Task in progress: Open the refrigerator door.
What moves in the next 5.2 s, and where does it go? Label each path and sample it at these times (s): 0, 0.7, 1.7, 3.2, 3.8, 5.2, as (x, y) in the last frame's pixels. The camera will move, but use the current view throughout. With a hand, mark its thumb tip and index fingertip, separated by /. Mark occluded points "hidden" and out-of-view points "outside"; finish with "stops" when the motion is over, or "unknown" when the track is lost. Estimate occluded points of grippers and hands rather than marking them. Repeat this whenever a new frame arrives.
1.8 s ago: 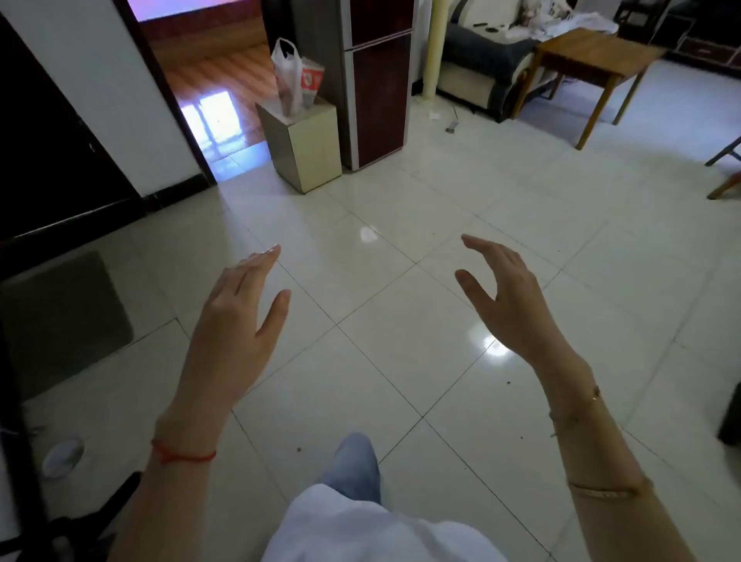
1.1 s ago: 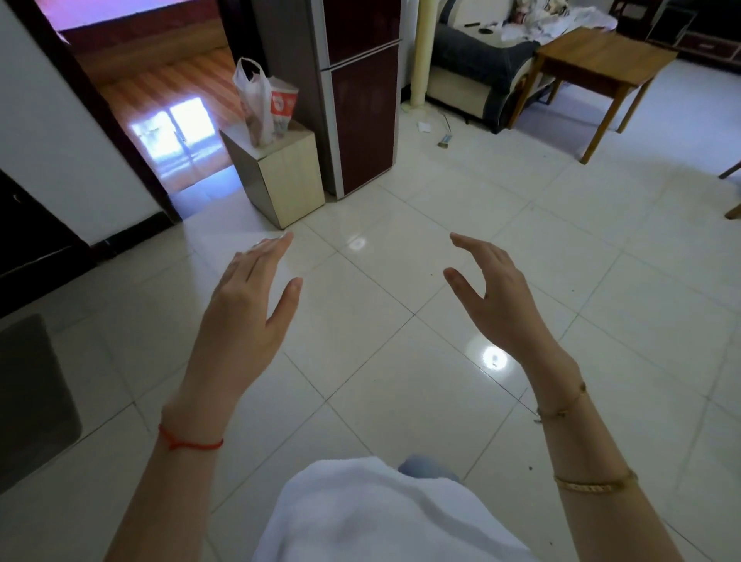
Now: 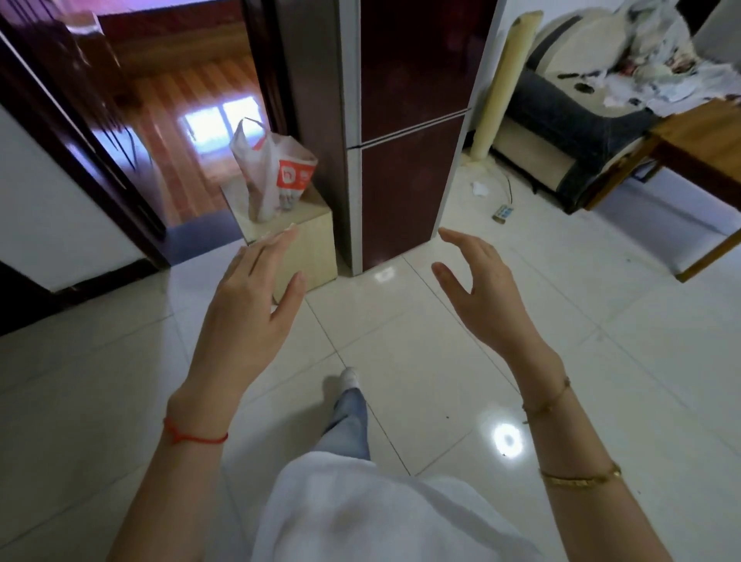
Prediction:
maroon upper refrigerator door: (419, 60) (419, 60) (419, 60) outside outside outside
left hand: (300, 275)/(290, 233) (313, 84)/(302, 71) (337, 28)/(323, 5) (382, 30)/(384, 25) (433, 20)/outside (619, 25)/outside
right hand: (435, 266)/(441, 231) (388, 96)/(392, 79) outside outside outside outside

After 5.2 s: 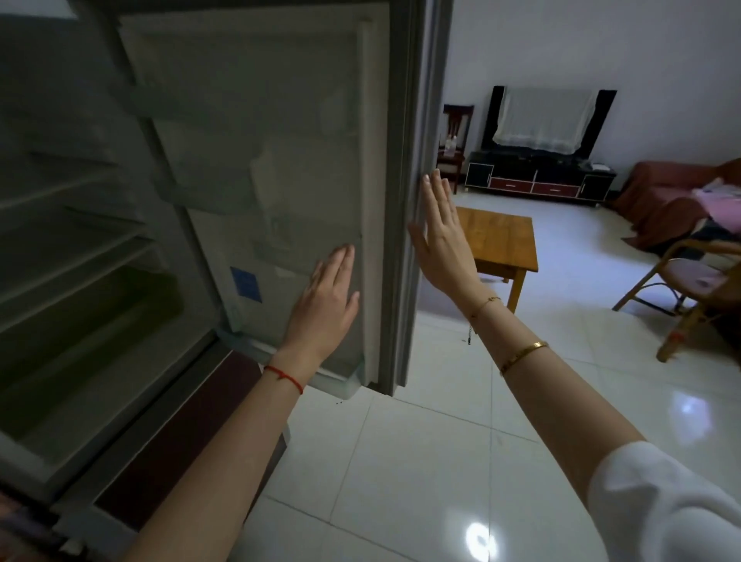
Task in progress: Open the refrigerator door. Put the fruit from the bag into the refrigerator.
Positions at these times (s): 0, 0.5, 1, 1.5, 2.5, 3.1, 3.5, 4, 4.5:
maroon upper refrigerator door: (289, 197) (323, 175) (322, 154) (314, 139) (345, 137) (369, 157) stops
left hand: (357, 288)/(348, 242) (392, 246)/(385, 208) (402, 214)/(399, 186) (397, 194)/(393, 170) (394, 183)/(386, 162) (392, 224)/(375, 207) (396, 299)/(371, 289) (369, 426)/(335, 428) outside
right hand: (416, 219)/(432, 179) (428, 186)/(441, 154) (421, 163)/(428, 136) (405, 147)/(406, 127) (397, 139)/(396, 119) (408, 187)/(396, 171) (404, 242)/(386, 229) (361, 329)/(332, 316) (275, 413)/(236, 400)

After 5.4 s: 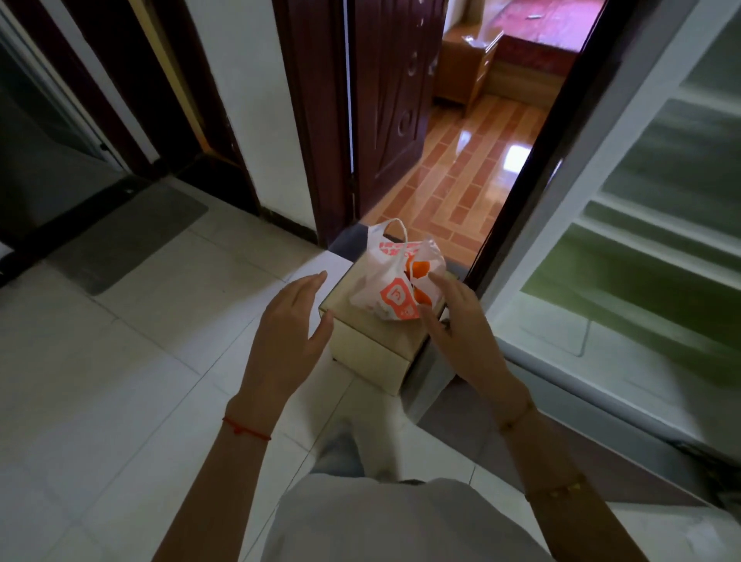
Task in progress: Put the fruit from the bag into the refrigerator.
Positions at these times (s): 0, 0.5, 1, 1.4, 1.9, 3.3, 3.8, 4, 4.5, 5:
white plastic bag of produce with red print: (399, 278) (399, 278) (403, 281) (408, 292) (410, 289) (380, 308) (383, 341) (394, 352) (495, 390) (639, 371)
left hand: (331, 310)/(320, 278) (347, 232)/(349, 212) (391, 240)/(394, 224) (407, 258)/(405, 240) (380, 255)/(382, 235) (340, 242)/(345, 216) (328, 263)/(345, 233) (347, 275)/(371, 243) (487, 308)/(511, 286) (683, 293)/outside
right hand: (420, 301)/(429, 277) (411, 240)/(421, 231) (412, 255)/(415, 251) (402, 266)/(413, 270) (422, 276)/(434, 276) (421, 247)/(415, 246) (443, 284)/(435, 280) (475, 301)/(461, 296) (684, 369)/(664, 350) outside

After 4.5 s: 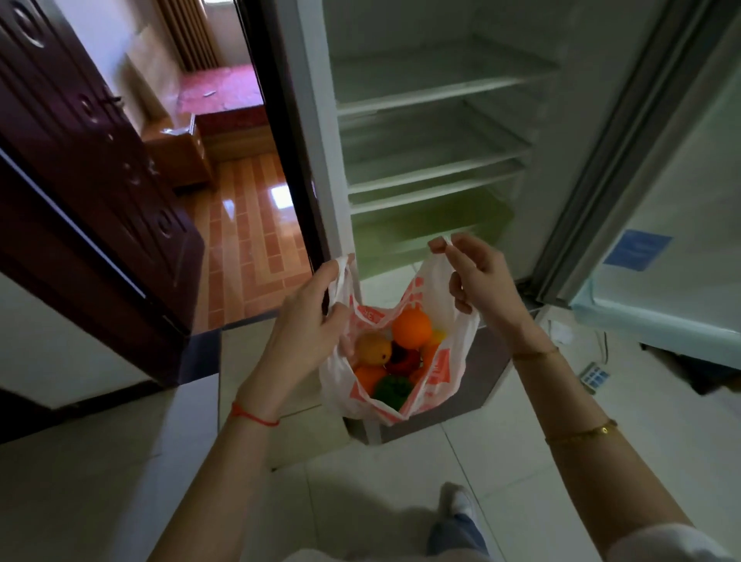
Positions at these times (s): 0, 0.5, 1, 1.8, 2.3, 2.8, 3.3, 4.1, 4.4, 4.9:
white plastic bag of produce with red print: (396, 350) (479, 249) (474, 254) (495, 250) (502, 248) (506, 243) (488, 238) (478, 238) (485, 240) (487, 244)
small squat orange: (433, 355) (433, 355) (433, 355) (433, 355) (509, 271) (508, 259) (499, 73) (366, 67) (361, 72) (361, 72)
large orange: (411, 328) (411, 328) (411, 328) (411, 328) (411, 328) (411, 328) (411, 328) (411, 328) (411, 328) (468, 240)
left hand: (341, 299)/(342, 274) (422, 209)/(422, 168) (428, 238)/(424, 200) (446, 240)/(445, 202) (443, 235)/(438, 207) (445, 227)/(439, 195) (431, 206)/(421, 172) (424, 209)/(416, 171) (430, 216)/(422, 176) (428, 228)/(420, 190)
right hand: (453, 246)/(440, 244) (527, 159)/(511, 172) (519, 205)/(506, 209) (481, 279)/(486, 266) (485, 295)/(490, 266) (474, 285)/(480, 255) (458, 110)/(466, 69) (365, 78)/(378, 42) (452, 150)/(461, 163) (460, 265)/(457, 227)

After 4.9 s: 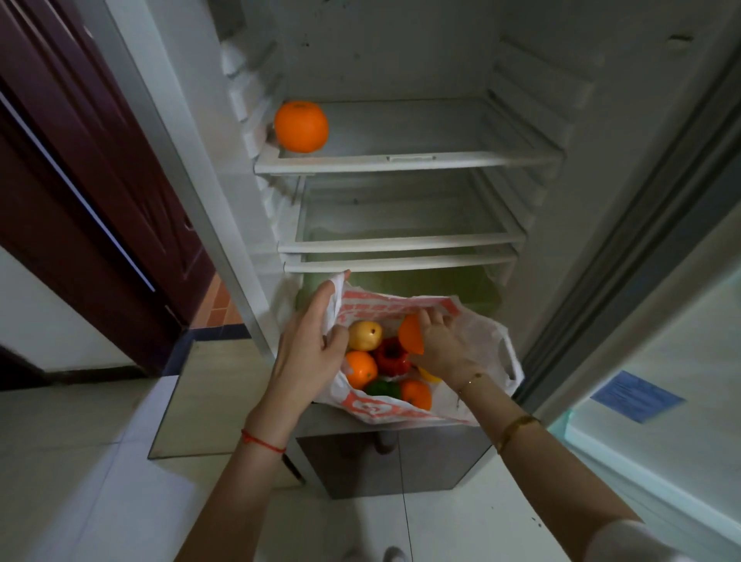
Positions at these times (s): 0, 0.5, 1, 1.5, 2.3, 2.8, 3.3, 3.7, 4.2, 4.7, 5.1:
white plastic bag of produce with red print: (411, 359) (411, 360) (411, 355) (406, 349) (404, 348) (408, 359) (414, 373) (413, 375) (407, 377) (412, 371) (411, 363)
large orange: (415, 334) (415, 326) (406, 252) (369, 112) (366, 117) stops
round orange: (416, 395) (416, 395) (416, 395) (416, 395) (416, 395) (416, 395) (416, 395) (416, 395) (410, 402) (399, 360) (406, 272)
left hand: (340, 324)/(341, 276) (346, 318)/(351, 267) (343, 304)/(343, 262) (340, 294)/(339, 246) (335, 292)/(334, 242) (338, 305)/(337, 255) (341, 339)/(344, 290) (342, 358)/(344, 310) (338, 359)/(339, 313) (335, 345)/(333, 295) (343, 315)/(345, 264)
right hand: (408, 357)/(418, 308) (403, 344)/(423, 303) (401, 271)/(419, 226) (354, 134)/(384, 84) (345, 139)/(387, 92) (388, 145)/(423, 117) (394, 335)/(405, 348) (404, 395)/(404, 382) (402, 401)/(399, 386) (396, 377)/(407, 335) (401, 279)/(413, 247)

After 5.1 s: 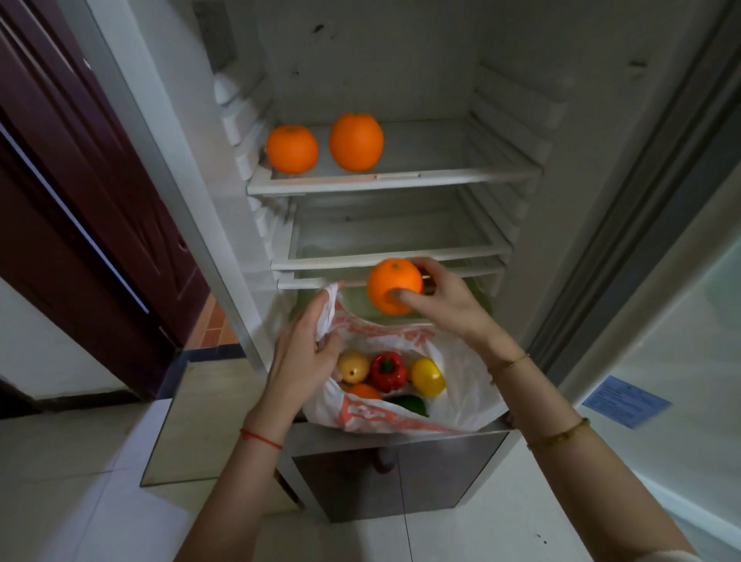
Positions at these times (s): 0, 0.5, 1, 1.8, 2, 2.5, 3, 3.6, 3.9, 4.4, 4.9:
round orange: (395, 286) (415, 134) (409, 137) stops
round orange: (364, 393) (364, 393) (364, 393) (364, 393) (352, 402) (344, 377) (397, 281) (468, 122) (463, 130) stops
left hand: (334, 330)/(335, 280) (340, 313)/(345, 265) (332, 318)/(333, 266) (307, 356)/(314, 302) (304, 361)/(314, 308) (314, 356)/(324, 306) (340, 330)/(348, 285) (347, 313)/(354, 259) (345, 315)/(349, 259) (340, 320)/(342, 264) (327, 333)/(336, 275)
right hand: (390, 293)/(402, 262) (407, 135)/(431, 115) (403, 137)/(434, 116) (353, 393)/(356, 383) (357, 411)/(354, 386) (346, 403)/(350, 352) (394, 310)/(412, 260) (446, 144)/(490, 109) (443, 148)/(486, 113) (462, 154)/(500, 130) (375, 332)/(370, 328)

